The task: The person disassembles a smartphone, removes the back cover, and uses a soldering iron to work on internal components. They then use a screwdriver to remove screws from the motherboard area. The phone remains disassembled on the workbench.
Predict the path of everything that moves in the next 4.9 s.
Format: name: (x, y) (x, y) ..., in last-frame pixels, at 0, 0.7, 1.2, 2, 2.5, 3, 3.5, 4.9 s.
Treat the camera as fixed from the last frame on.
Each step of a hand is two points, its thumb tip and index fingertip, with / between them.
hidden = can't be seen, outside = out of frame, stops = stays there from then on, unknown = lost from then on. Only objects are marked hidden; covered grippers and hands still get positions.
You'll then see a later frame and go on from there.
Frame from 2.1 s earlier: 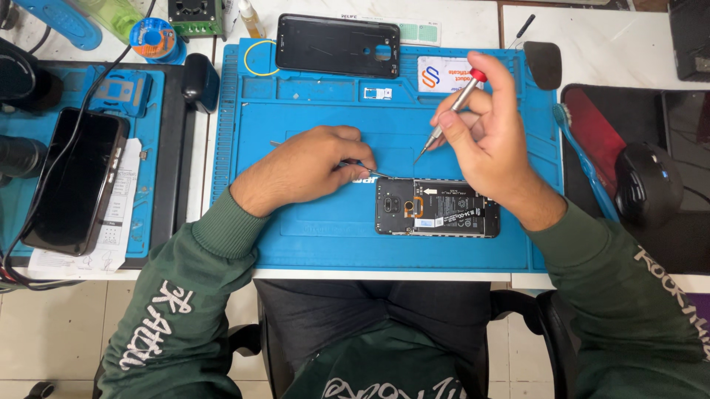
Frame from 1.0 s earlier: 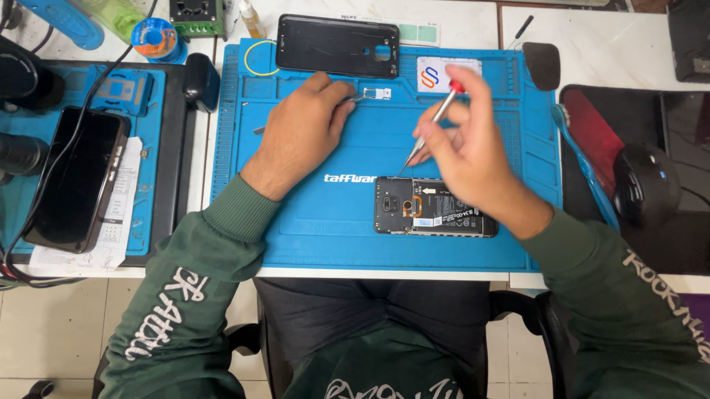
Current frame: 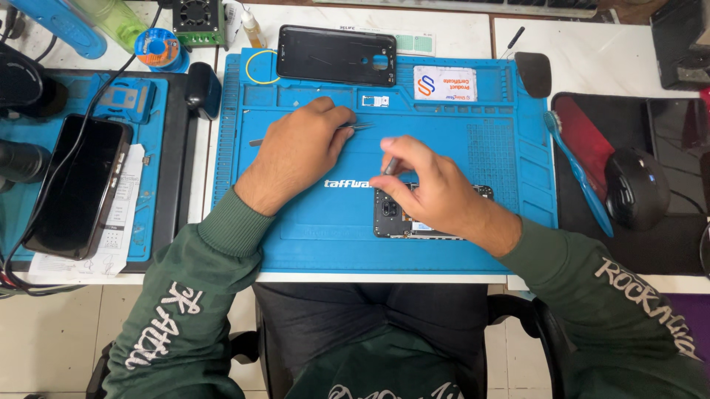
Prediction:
metal tweezers: (341, 127) (335, 132) (334, 138) (323, 145) (329, 169) (333, 175) (334, 180) (336, 183)
left hand: (351, 130)/(349, 122) (345, 136)/(345, 128) (343, 145)/(343, 134) (335, 151)/(335, 137) (346, 181)/(356, 168) (347, 184)/(359, 174) (348, 190)/(359, 181) (351, 190)/(353, 185)
right hand: (376, 185)/(388, 143) (380, 176)/(394, 122) (374, 190)/(386, 166) (397, 171)/(385, 154) (401, 174)/(394, 152) (398, 169)/(394, 143) (393, 174)/(395, 151) (399, 180)/(391, 161)

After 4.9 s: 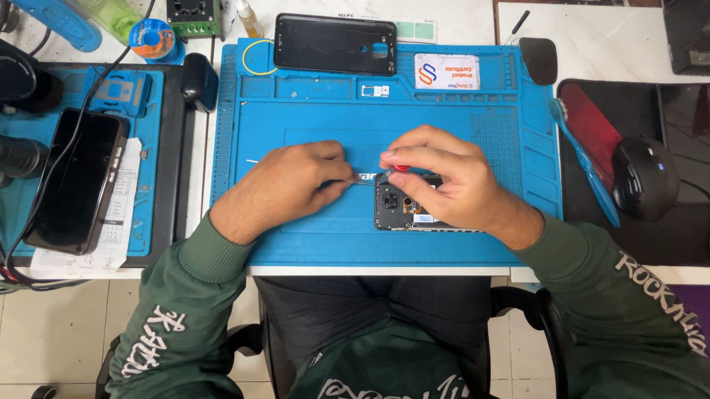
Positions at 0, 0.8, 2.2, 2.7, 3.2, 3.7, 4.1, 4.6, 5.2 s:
red-capped precision screwdriver: (392, 173) (390, 169) (386, 173) (409, 140) (421, 152) (426, 157) (437, 131) (416, 152) (413, 161)
metal tweezers: (331, 181) (331, 177) (332, 183) (329, 184) (326, 145) (339, 104) (337, 125) (347, 144) (350, 148)
opened smartphone with exposed battery: (430, 208) (430, 208) (430, 208) (430, 208) (431, 208) (435, 203) (439, 183) stops
left hand: (346, 188)/(349, 182) (346, 191)/(355, 182) (349, 193)/(352, 187) (348, 194)/(351, 187) (338, 150)/(341, 142) (346, 103)/(348, 99) (351, 131)/(357, 118) (359, 152)/(369, 142) (360, 155)/(368, 145)
right hand: (395, 177)/(386, 158) (394, 173)/(385, 152) (389, 190)/(379, 158) (410, 152)/(419, 99) (420, 240)/(415, 167) (436, 238)/(415, 171) (443, 181)/(422, 140) (419, 157)/(424, 107) (401, 177)/(418, 141)

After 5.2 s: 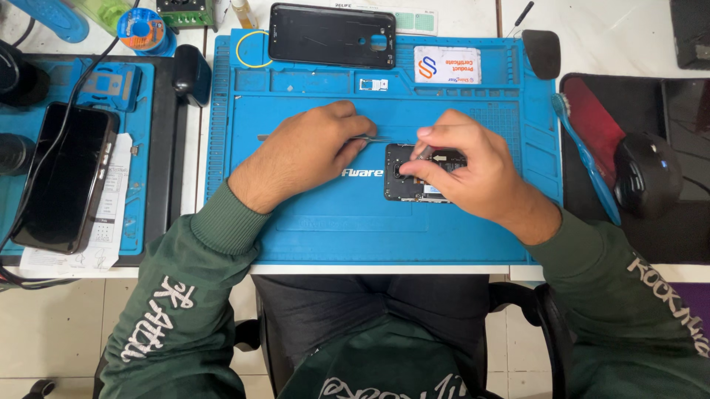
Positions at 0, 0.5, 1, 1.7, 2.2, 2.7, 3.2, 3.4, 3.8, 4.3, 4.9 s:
metal tweezers: (353, 139) (354, 140) (349, 148) (359, 168) (357, 166) (357, 167) (356, 169) stops
left hand: (363, 146)/(371, 136) (362, 147)/(370, 137) (363, 156)/(370, 142) (371, 180)/(379, 169) (371, 179)/(377, 173) (367, 180)/(378, 175) (367, 183)/(380, 176) (373, 183)/(380, 176) stops
right hand: (406, 170)/(425, 133) (407, 171)/(426, 138) (412, 171)/(422, 146) (421, 173)/(430, 152) (421, 167)/(423, 153) (427, 166)/(420, 153) (421, 175)/(417, 161) (425, 170)/(420, 154) (417, 170)/(429, 143) (425, 168)/(429, 138) (424, 167)/(420, 136)

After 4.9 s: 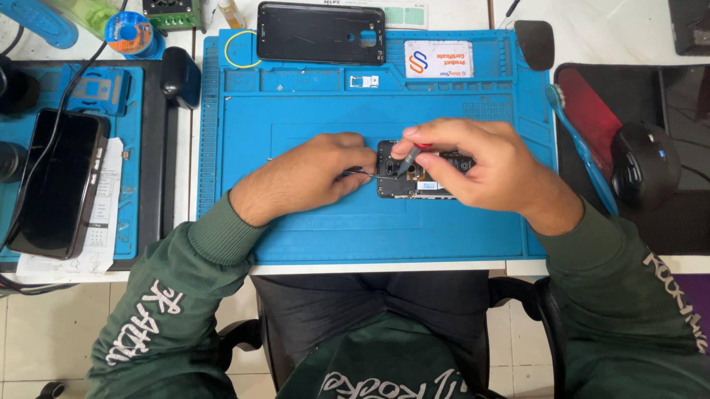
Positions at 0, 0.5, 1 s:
red-capped precision screwdriver: (410, 158) (405, 162) (446, 122)
right hand: (415, 165)/(409, 135) (410, 173)/(404, 143) (439, 134)/(469, 78)

